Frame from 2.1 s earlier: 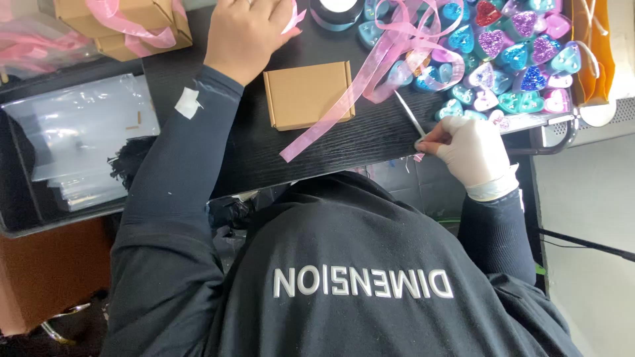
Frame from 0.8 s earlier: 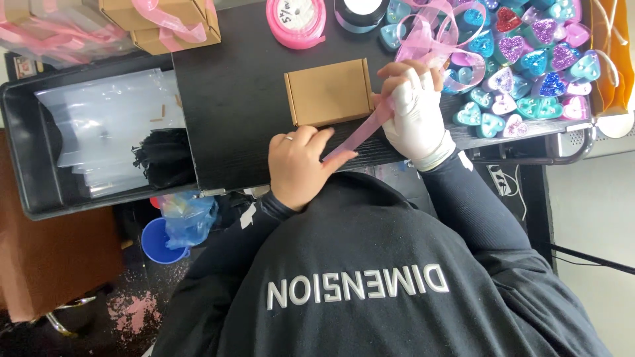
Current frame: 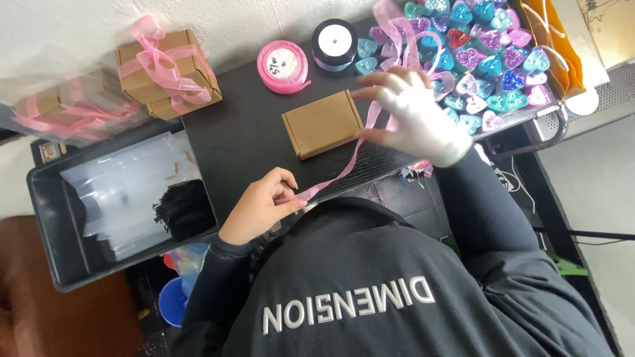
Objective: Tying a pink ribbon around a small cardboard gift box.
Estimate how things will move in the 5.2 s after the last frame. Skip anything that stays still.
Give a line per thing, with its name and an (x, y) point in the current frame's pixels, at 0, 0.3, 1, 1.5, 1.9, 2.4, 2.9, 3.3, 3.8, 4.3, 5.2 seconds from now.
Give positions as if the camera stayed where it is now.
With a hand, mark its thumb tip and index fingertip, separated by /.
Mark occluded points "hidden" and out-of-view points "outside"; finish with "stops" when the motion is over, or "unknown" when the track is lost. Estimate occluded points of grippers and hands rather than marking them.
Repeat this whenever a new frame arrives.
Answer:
small brown cardboard box: (322, 124) (326, 118) (339, 123) (343, 120) (327, 129) (318, 174) (325, 167) (307, 163) (289, 166) (280, 166) (278, 167)
length of sheer pink ribbon: (375, 111) (359, 159) (321, 164) (309, 150) (300, 161) (362, 77) (326, 116) (333, 144) (333, 133) (340, 135) (343, 143)
left hand: (302, 203)/(292, 190) (306, 202)/(313, 196) (299, 188)/(305, 168) (240, 196)/(245, 184) (253, 231)/(261, 223) (387, 136)/(401, 120) (360, 200)/(304, 127) (325, 195)/(293, 121) (300, 207)/(304, 142) (290, 208)/(304, 151) (287, 209)/(302, 156)
right hand: (361, 139)/(355, 93) (339, 144)/(317, 84) (331, 156)/(354, 94) (330, 144)/(362, 91) (311, 164)/(345, 97) (326, 148)/(330, 129) (321, 125)/(316, 118) (367, 98)/(345, 108) (371, 100)/(362, 87) (416, 89)/(433, 51) (460, 86)/(471, 60)

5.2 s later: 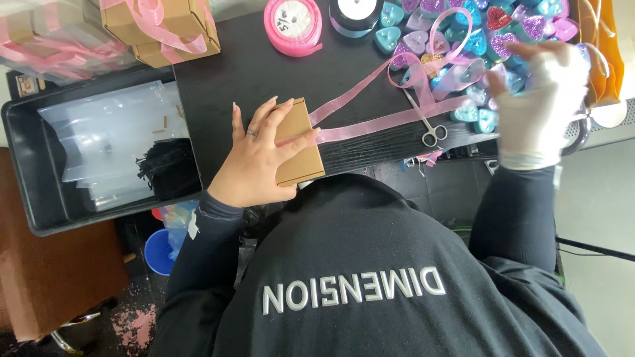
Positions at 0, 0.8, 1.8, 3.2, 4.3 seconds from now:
small brown cardboard box: (293, 143) (301, 137) (309, 124) (321, 118) (321, 120)
length of sheer pink ribbon: (362, 126) (336, 79) (331, 103) (336, 149) (321, 122)
left hand: (294, 188)/(318, 134) (309, 183)/(324, 128) (306, 177)/(327, 128) (342, 129)/(330, 91) (293, 112)/(308, 112)
right hand: (492, 82)/(511, 55) (352, 76)/(341, 51) (344, 87)/(338, 53) (309, 151)/(284, 134) (361, 122)/(368, 103)

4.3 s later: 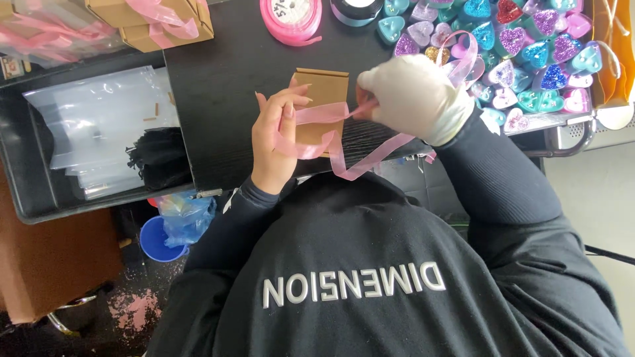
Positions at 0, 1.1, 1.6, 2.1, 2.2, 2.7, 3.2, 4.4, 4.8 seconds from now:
small brown cardboard box: (319, 112) (324, 116) (331, 111) (329, 105) (329, 105) (327, 102) (325, 101) (338, 128) (328, 121)
length of sheer pink ribbon: (319, 115) (314, 113) (317, 108) (316, 102) (315, 102) (313, 99) (313, 96) (321, 129) (306, 122)
left hand: (290, 103)/(306, 104) (303, 148)/(306, 118) (337, 149)/(337, 136) (334, 155)/(338, 141) (329, 158)/(336, 141) (302, 159)/(323, 123) (326, 139)/(291, 106) (325, 168)/(265, 75) (324, 170)/(264, 62)
right hand: (360, 116)/(368, 97) (328, 52)/(327, 53) (323, 49)/(330, 42) (323, 37)/(336, 30) (324, 35)/(336, 30) (326, 27)/(334, 29) (332, 24)/(337, 28) (342, 41)/(345, 44) (334, 88)/(321, 80)

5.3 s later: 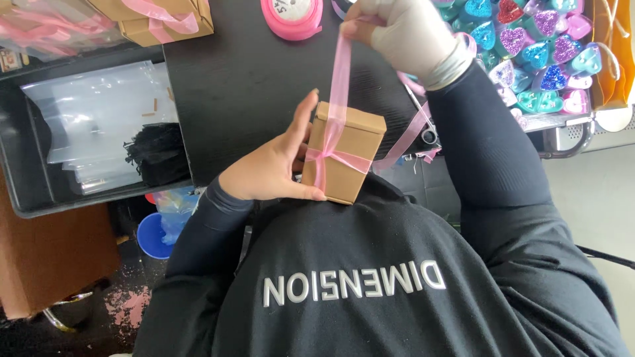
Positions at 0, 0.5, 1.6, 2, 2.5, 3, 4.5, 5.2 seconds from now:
small brown cardboard box: (342, 155) (328, 146) (271, 90) (294, 103) (328, 144) (338, 167) (287, 80) (293, 94)
length of sheer pink ribbon: (325, 153) (314, 152) (256, 104) (273, 116) (308, 142) (321, 157) (280, 88) (297, 103)
left hand: (320, 198)/(306, 90) (323, 192)/(308, 101) (302, 134)/(221, 77) (310, 147)/(249, 77) (322, 184)/(309, 89) (322, 201)/(330, 111) (306, 100)/(238, 76) (334, 126)/(258, 91)
right hand: (347, 32)/(347, 26) (322, 72)/(323, 63) (345, 158)/(343, 159) (335, 160)/(326, 158) (350, 125)/(345, 111) (350, 87)/(352, 79) (368, 116)/(370, 113) (305, 123)/(321, 104)

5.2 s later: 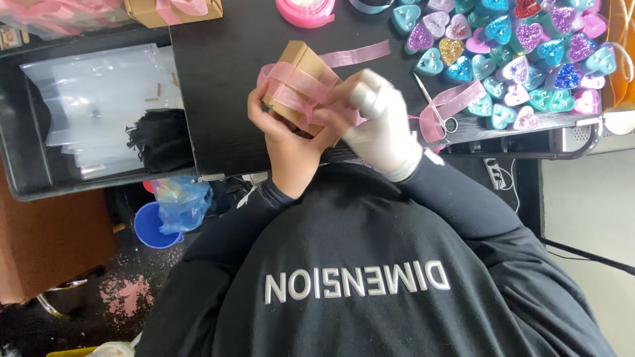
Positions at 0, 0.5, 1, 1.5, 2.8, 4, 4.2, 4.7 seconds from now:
small brown cardboard box: (302, 89) (299, 92) (336, 98) (351, 110) (359, 106) (355, 101) stops
length of sheer pink ribbon: (306, 99) (302, 100) (328, 109) (341, 122) (349, 118) (346, 115) stops
left hand: (342, 124)/(265, 85) (334, 116)/(260, 84) (303, 121)/(289, 100) (284, 106)/(284, 106) (350, 143)/(294, 59) (347, 140)/(286, 58) (349, 141)/(284, 58) (342, 142)/(284, 56)
right hand: (313, 119)/(330, 101) (318, 101)/(340, 72) (347, 94)/(344, 72) (364, 104)/(353, 83) (375, 110)/(381, 84) (383, 108)/(385, 96) (378, 124)/(385, 99) (393, 79)/(392, 64)

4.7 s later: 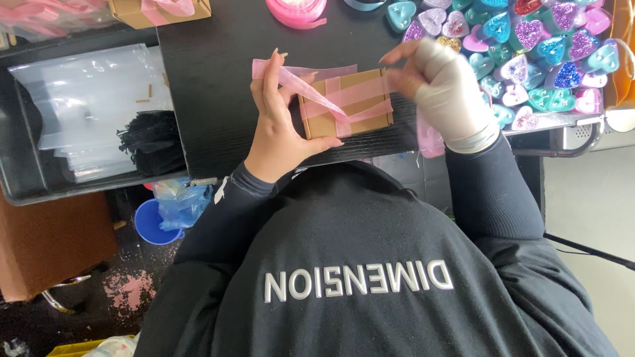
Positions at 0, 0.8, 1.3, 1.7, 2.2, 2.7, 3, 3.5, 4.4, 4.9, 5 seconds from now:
length of sheer pink ribbon: (340, 114) (341, 110) (341, 109) (336, 108) (326, 109) (324, 94) (319, 100) (277, 101) (267, 105) (315, 112) (321, 106)
left hand: (338, 143)/(276, 57) (337, 134)/(284, 65) (326, 120)/(297, 70) (207, 113)/(156, 91) (358, 125)/(359, 53) (190, 83)/(205, 104) (211, 72)/(202, 54) (330, 118)/(333, 107) (245, 94)/(241, 94) (303, 111)/(300, 110) (310, 110)/(305, 106)
right hand: (389, 79)/(388, 63) (426, 41)/(431, 21) (381, 82)/(379, 65) (399, 68)/(398, 49) (341, 110)/(345, 88) (453, 77)/(457, 56) (431, 97)/(425, 70) (333, 134)/(332, 91) (335, 134)/(348, 93) (332, 118)/(343, 106) (331, 118)/(342, 106)

